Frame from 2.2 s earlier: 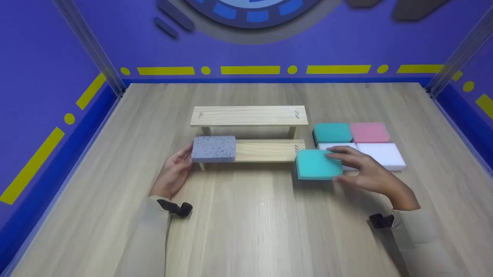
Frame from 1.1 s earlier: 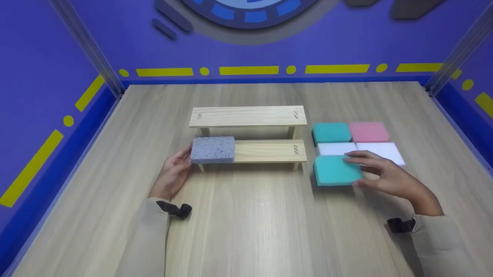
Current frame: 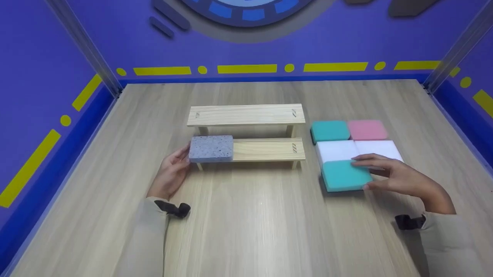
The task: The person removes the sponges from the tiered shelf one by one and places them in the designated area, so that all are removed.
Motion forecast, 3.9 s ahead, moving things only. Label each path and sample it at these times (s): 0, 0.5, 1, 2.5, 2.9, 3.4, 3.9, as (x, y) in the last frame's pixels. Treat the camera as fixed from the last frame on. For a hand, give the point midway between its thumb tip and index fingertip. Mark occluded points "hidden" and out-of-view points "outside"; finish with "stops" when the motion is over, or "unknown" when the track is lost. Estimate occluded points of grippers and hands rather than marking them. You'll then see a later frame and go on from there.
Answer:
right hand: (360, 178) (358, 180) (356, 180) (355, 172) (347, 159) (325, 148) (294, 143)

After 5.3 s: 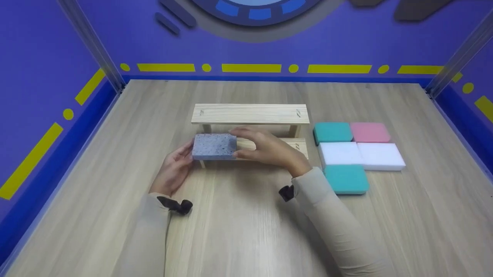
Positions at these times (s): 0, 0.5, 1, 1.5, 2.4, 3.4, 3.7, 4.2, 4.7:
gray speckled sponge: (215, 146) (215, 146) (214, 147) (214, 148) (219, 152) (233, 161) (240, 161) (253, 158) (267, 155)
right hand: (235, 147) (222, 148) (217, 150) (218, 151) (223, 157) (238, 165) (244, 165) (256, 163) (270, 160)

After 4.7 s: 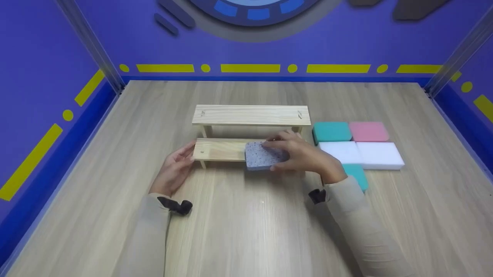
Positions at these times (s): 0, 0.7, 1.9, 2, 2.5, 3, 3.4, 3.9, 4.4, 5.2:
gray speckled sponge: (267, 155) (289, 154) (323, 154) (326, 154) (341, 154) (353, 156) (362, 157) (372, 162) (384, 165) (391, 173)
right hand: (269, 160) (292, 159) (326, 159) (329, 159) (343, 158) (356, 160) (365, 163) (377, 166) (388, 170) (396, 177)

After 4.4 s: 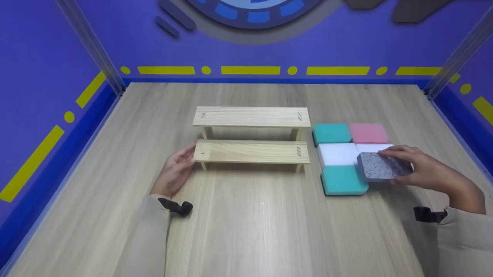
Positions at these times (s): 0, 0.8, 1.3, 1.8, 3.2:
gray speckled sponge: (384, 166) (391, 174) (391, 179) stops
right hand: (388, 171) (396, 178) (396, 182) (393, 185) (390, 186)

